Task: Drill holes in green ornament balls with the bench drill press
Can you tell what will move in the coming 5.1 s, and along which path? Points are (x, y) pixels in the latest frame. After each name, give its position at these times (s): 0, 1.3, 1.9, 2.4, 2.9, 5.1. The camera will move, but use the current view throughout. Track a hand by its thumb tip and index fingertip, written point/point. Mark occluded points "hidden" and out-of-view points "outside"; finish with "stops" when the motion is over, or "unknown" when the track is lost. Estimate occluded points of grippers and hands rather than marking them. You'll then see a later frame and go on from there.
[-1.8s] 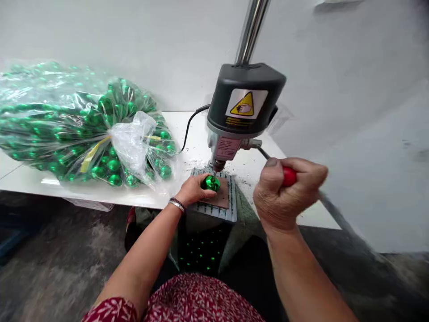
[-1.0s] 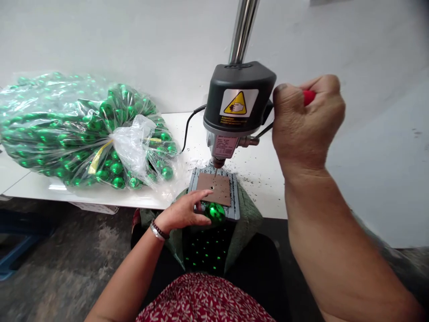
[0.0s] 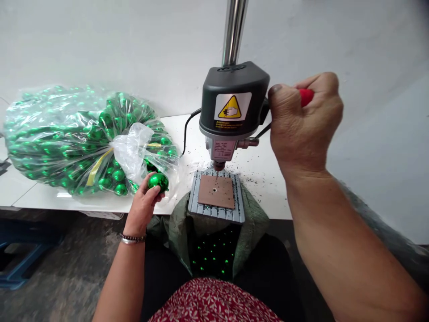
drill press feed lever with red knob: (305, 97) (304, 95) (307, 123) (299, 151) (290, 167) (301, 89)
shiny green ornament ball: (158, 183) (215, 186) (216, 186) (216, 186) (217, 187) hidden
left hand: (159, 184)/(157, 173) (216, 196)/(215, 177) (218, 196)/(215, 177) (218, 196)/(215, 177) (219, 196)/(215, 177) (162, 185)/(157, 175)
right hand: (279, 84)/(288, 103) (276, 80)/(298, 97) (281, 108)/(291, 124) (273, 138)/(283, 146) (270, 154)/(274, 158) (274, 80)/(290, 97)

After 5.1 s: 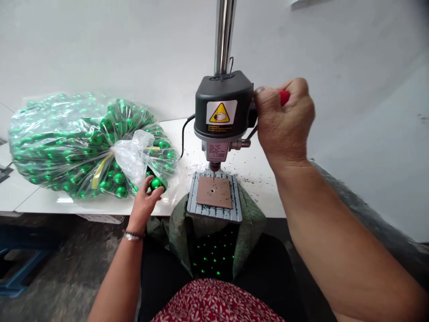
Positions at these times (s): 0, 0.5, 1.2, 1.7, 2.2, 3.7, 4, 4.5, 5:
drill press feed lever with red knob: (284, 97) (285, 97) (285, 95) (286, 95) (289, 103) (279, 163) (275, 173) (276, 173) (288, 105)
shiny green ornament ball: (157, 185) (184, 196) (208, 186) (211, 186) (213, 187) (214, 187) (215, 187) (214, 188) (212, 209)
left hand: (162, 186)/(157, 178) (181, 194)/(181, 183) (211, 191)/(208, 179) (214, 194)/(212, 178) (216, 195)/(212, 178) (218, 197)/(212, 180) (218, 197)/(212, 180) (218, 198)/(213, 181) (213, 223)/(213, 195)
right hand: (261, 89)/(275, 103) (258, 88)/(277, 103) (260, 84)/(282, 101) (260, 84)/(283, 101) (263, 90)/(283, 108) (260, 153)/(261, 160) (258, 162)/(260, 167) (258, 157)/(260, 161) (266, 102)/(273, 116)

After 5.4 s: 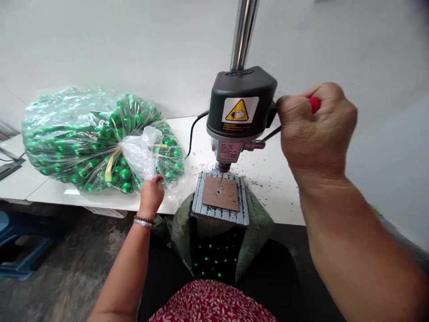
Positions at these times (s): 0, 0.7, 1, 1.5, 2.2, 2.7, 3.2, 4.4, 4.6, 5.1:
drill press feed lever with red knob: (313, 105) (317, 103) (314, 102) (311, 103) (311, 102) (313, 101) (313, 122) (292, 178) (282, 187) (312, 105)
shiny green ornament ball: hidden (175, 196) (206, 193) (212, 188) (217, 185) (218, 185) (219, 187) (221, 188) (221, 188) (217, 209)
left hand: (159, 180)/(164, 179) (183, 202)/(168, 183) (211, 201)/(204, 183) (214, 196)/(215, 181) (219, 194)/(221, 177) (220, 196)/(221, 180) (224, 199)/(223, 180) (224, 200)/(224, 184) (224, 199)/(224, 185) (217, 221)/(220, 190)
right hand: (287, 97)/(293, 114) (289, 95)/(307, 109) (286, 96)/(302, 110) (283, 95)/(306, 109) (283, 93)/(307, 109) (284, 95)/(307, 109) (285, 111)/(299, 124) (271, 164)/(276, 168) (267, 172)/(270, 176) (280, 98)/(291, 113)

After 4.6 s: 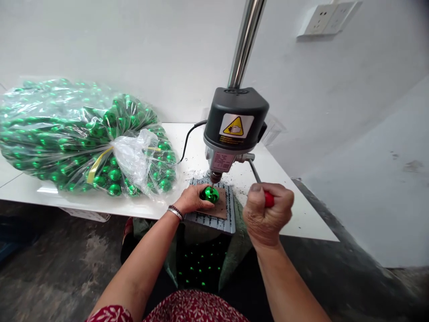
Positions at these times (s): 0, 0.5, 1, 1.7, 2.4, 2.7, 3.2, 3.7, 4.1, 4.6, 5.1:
drill press feed lever with red knob: (268, 199) (297, 128) (296, 128) (297, 130) (297, 130) (295, 130) (296, 132) (291, 164) (290, 171) (290, 170) (291, 160)
shiny green ornament ball: (211, 195) (207, 215) hidden hidden hidden hidden hidden hidden hidden hidden hidden
shiny green ornament ball: hidden hidden hidden (178, 204) (199, 192) (204, 192) (207, 193) (209, 195) (208, 194) (203, 192) (196, 190)
left hand: (213, 206)/(214, 192) (206, 228)/(211, 197) (158, 185)/(161, 182) (182, 212)/(170, 194) (202, 196)/(197, 182) (206, 197)/(204, 181) (210, 200)/(208, 184) (210, 203)/(210, 186) (209, 203)/(207, 185) (206, 199)/(204, 186) (198, 193)/(197, 186)
right hand: (255, 184)/(258, 187) (270, 117)/(279, 132) (269, 121)/(280, 133) (271, 123)/(281, 134) (270, 121)/(285, 134) (268, 120)/(286, 133) (270, 124)/(283, 136) (269, 148)/(274, 159) (268, 156)/(273, 166) (269, 156)/(273, 164) (271, 145)/(273, 154)

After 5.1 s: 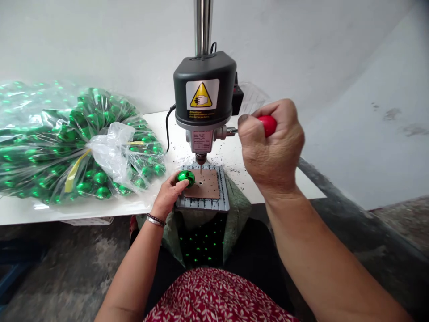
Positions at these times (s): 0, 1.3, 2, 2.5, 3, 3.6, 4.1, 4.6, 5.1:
drill press feed lever with red knob: (267, 125) (267, 126) (258, 159) (268, 87) stops
shiny green ornament ball: (186, 178) (201, 179) (202, 179) (200, 188) hidden hidden hidden hidden hidden
shiny green ornament ball: hidden hidden hidden hidden hidden (140, 186) (181, 192) (177, 190) (192, 178)
left hand: (188, 180)/(187, 173) (205, 187)/(202, 172) (205, 188)/(203, 173) (205, 197)/(201, 178) (140, 180)/(145, 176) (149, 186)/(141, 176) (185, 196)/(184, 184) (181, 198)/(177, 181) (195, 175)/(194, 174)
right hand: (244, 114)/(249, 123) (244, 117)/(249, 126) (239, 150)/(244, 154) (245, 83)/(257, 97) (244, 82)/(255, 98) (243, 79)/(256, 97) (242, 82)/(258, 96) stops

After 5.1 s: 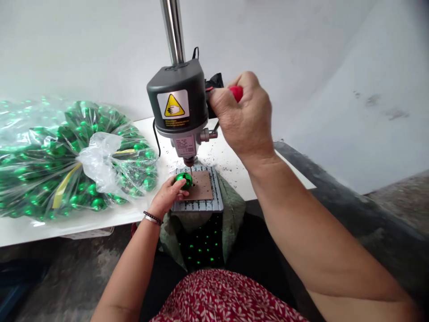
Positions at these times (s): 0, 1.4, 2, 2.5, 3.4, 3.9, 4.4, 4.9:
drill press feed lever with red knob: (235, 93) (239, 134) (239, 152) (233, 169) (238, 97) stops
shiny green ornament ball: (184, 182) (194, 182) (194, 182) (194, 182) hidden hidden hidden hidden
shiny green ornament ball: hidden hidden hidden hidden hidden hidden (176, 189) (188, 179)
left hand: (186, 179)/(187, 178) (198, 188)/(193, 173) (199, 188)/(194, 174) (199, 188)/(196, 176) (140, 192)/(145, 190) (155, 186)/(145, 178) (167, 187)/(174, 182) (193, 181)/(188, 174)
right hand: (213, 90)/(230, 102) (217, 125)/(227, 134) (219, 143)/(226, 147) (219, 162)/(222, 162) (214, 95)/(227, 105) (213, 97)/(227, 108) stops

